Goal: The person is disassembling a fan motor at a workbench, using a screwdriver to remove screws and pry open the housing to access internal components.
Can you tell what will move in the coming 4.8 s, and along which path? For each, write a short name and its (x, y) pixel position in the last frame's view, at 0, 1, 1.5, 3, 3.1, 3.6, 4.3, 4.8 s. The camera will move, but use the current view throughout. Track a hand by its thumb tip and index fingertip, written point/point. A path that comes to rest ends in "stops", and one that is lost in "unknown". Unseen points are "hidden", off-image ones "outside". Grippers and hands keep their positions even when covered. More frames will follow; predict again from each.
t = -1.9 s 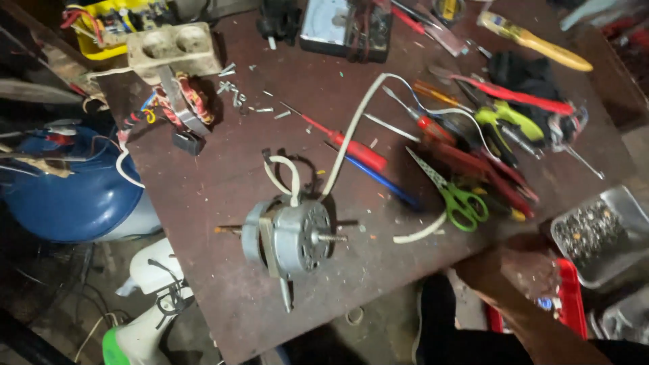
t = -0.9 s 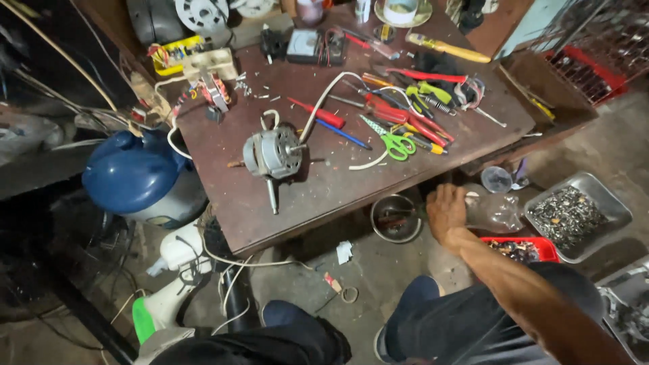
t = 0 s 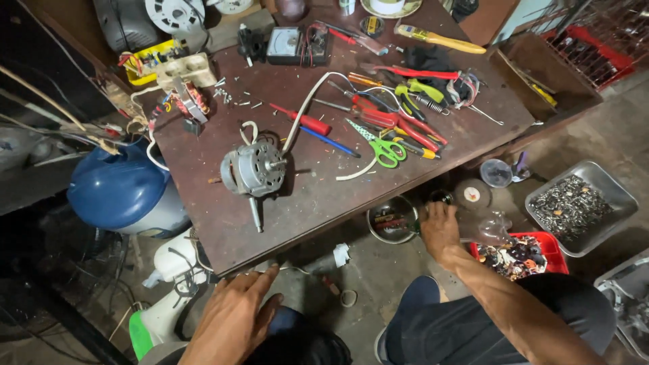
grey motor housing with rotor and shaft: (231, 172) (231, 172) (231, 172) (231, 172) (231, 172) (231, 172) (244, 177) (266, 173)
perforated silver motor end cover: (263, 167) (263, 167) (263, 167) (263, 167) (263, 167) (263, 167) (264, 169) (283, 170)
copper-wound stator with white cable: (241, 172) (241, 172) (241, 172) (241, 172) (241, 172) (241, 172) (249, 175) (271, 173)
plastic bottle with red cap: (484, 226) (451, 224) stops
slim red-handled brush: hidden hidden hidden (428, 235) (420, 235) (386, 222) (295, 188) (298, 177)
left hand: (279, 301)/(278, 267) (287, 301)/(283, 261) (286, 298)/(279, 260) (258, 267)/(238, 235) (263, 262)/(245, 230) (253, 260)/(235, 232) (274, 202)/(245, 140) (281, 202)/(254, 153)
right hand: (434, 227)/(429, 213) (439, 247)/(459, 215) (442, 235)/(468, 212) (450, 237)/(437, 230) (435, 241)/(428, 241) (427, 242)/(422, 248) (323, 226)/(315, 198) (316, 218)/(313, 185)

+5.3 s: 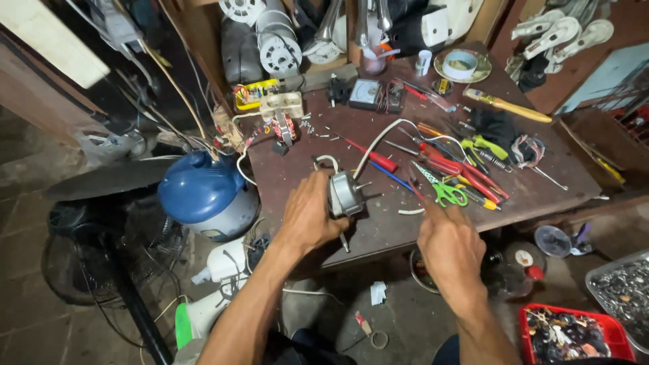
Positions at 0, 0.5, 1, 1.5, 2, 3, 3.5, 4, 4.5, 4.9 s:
grey motor housing with rotor and shaft: (331, 195) (332, 204) (336, 209) (332, 209) (333, 213) (333, 216) (334, 217) (333, 219) stops
perforated silver motor end cover: (348, 193) (348, 200) (355, 204) (352, 202) (353, 203) (354, 207) (354, 209) (356, 208) (357, 212) (356, 216)
copper-wound stator with white cable: (336, 195) (335, 204) (341, 209) (338, 209) (339, 211) (340, 214) (341, 214) (341, 216) (341, 220) (341, 222)
slim red-handled brush: (416, 190) (401, 193) stops
left hand: (350, 227)/(332, 175) (347, 234)/(338, 187) (351, 241)/(345, 190) (352, 238)/(339, 185) (355, 234)/(342, 193) (359, 236)/(342, 196) (359, 237)/(344, 197) (359, 235)/(344, 197) (360, 238)/(346, 201) (360, 244)/(344, 202)
right hand: (428, 218)/(423, 200) (333, 221)/(357, 179) (338, 221)/(351, 180) (336, 218)/(348, 182) (341, 219)/(349, 181) (342, 226)/(350, 185) (341, 231)/(355, 188) (340, 223)/(356, 186) (345, 228)/(359, 190) (351, 241)/(361, 196)

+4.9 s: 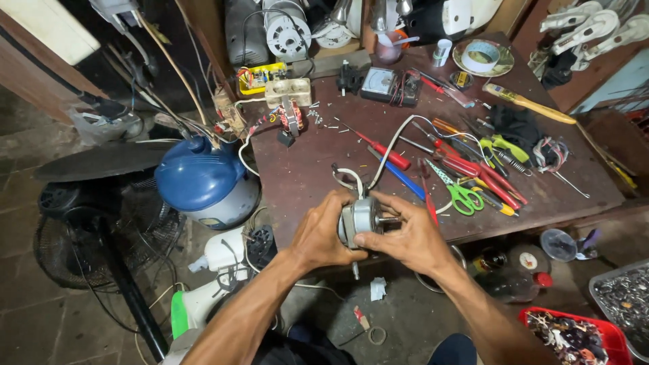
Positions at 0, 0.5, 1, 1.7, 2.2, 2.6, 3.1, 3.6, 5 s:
grey motor housing with rotor and shaft: (343, 226) (347, 224) (344, 224) (351, 224) (347, 231) (355, 228) (349, 231) (351, 231) (326, 222)
perforated silver motor end cover: (367, 219) (374, 218) (366, 215) (372, 216) (374, 225) (380, 223) (374, 225) (378, 227) (399, 212)
left hand: (368, 248)/(353, 203) (368, 250)/(357, 191) (370, 249)/(358, 192) (367, 249)/(362, 202) (363, 256)/(361, 208) (371, 255)/(367, 209) (365, 253)/(359, 210) (368, 256)/(362, 214) (353, 244)/(334, 197)
right hand: (360, 245)/(371, 196) (366, 240)/(380, 193) (366, 242)/(378, 191) (368, 236)/(379, 184) (370, 251)/(373, 195) (361, 249)/(376, 192) (357, 247)/(368, 190) (359, 252)/(374, 197) (387, 239)/(399, 181)

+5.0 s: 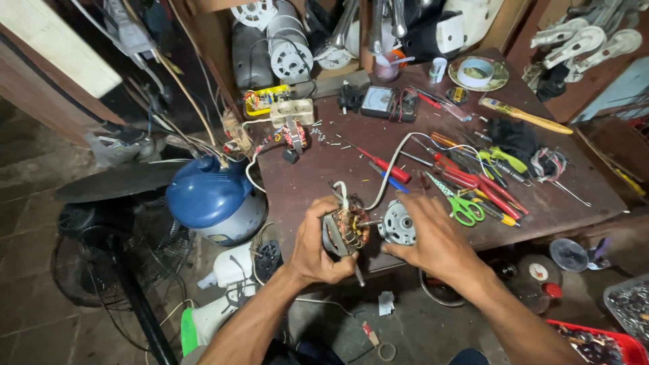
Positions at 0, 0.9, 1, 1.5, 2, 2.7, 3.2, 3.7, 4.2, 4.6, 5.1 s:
grey motor housing with rotor and shaft: (330, 235) (314, 227) (310, 227) (308, 231) (314, 231) (316, 228) (322, 224) (323, 214) (317, 204) (313, 201) (289, 198)
perforated silver motor end cover: (399, 224) (375, 225) stops
copper-wound stator with white cable: (347, 229) (333, 219) (330, 218) (331, 221) (341, 221) (349, 214) (363, 201) (397, 174) (416, 181) (392, 196) (347, 198)
left hand: (357, 255)/(337, 211) (342, 244)/(320, 197) (341, 243)/(316, 196) (345, 250)/(305, 203) (346, 250)/(309, 204) (351, 247)/(315, 199) (351, 245)/(314, 199) (345, 237)/(312, 195) (340, 229)/(303, 184) (334, 227)/(288, 177) (310, 221)/(252, 171)
right hand: (391, 250)/(400, 194) (364, 234)/(356, 204) (360, 233)/(354, 202) (327, 256)/(345, 188) (331, 249)/(348, 182) (343, 237)/(361, 182) (356, 226)/(373, 173) (401, 179)/(409, 151) (433, 178)/(424, 173) (392, 205)/(413, 170) (334, 220)/(352, 172)

